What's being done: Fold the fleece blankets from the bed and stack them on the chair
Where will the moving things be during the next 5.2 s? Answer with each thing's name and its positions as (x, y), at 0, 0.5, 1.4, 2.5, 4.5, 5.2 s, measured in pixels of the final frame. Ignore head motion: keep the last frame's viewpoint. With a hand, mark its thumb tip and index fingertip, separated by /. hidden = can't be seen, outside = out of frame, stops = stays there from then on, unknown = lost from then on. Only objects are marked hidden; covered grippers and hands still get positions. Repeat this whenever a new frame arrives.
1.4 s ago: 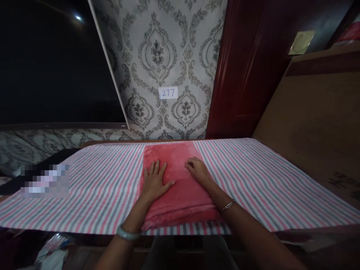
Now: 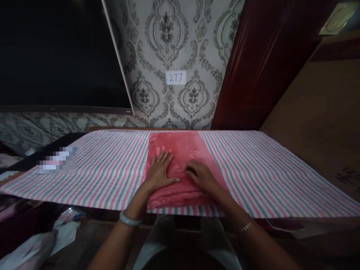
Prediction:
left hand: (179, 181)/(173, 155) (194, 157)/(186, 137) (192, 164)/(185, 145) (194, 164)/(187, 145) unknown
right hand: (187, 174)/(186, 178) (197, 148)/(197, 147) (192, 151)/(189, 153) (251, 181)/(255, 167) unknown

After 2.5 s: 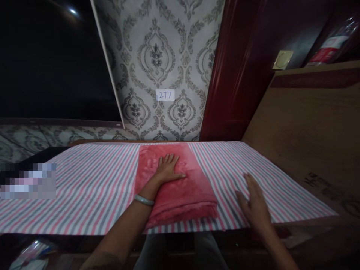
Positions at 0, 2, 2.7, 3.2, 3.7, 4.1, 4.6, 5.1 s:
folded pink fleece blanket: (173, 184) (273, 179) hidden hidden hidden hidden hidden hidden
right hand: (238, 191)/(240, 177) outside/(309, 148) unknown

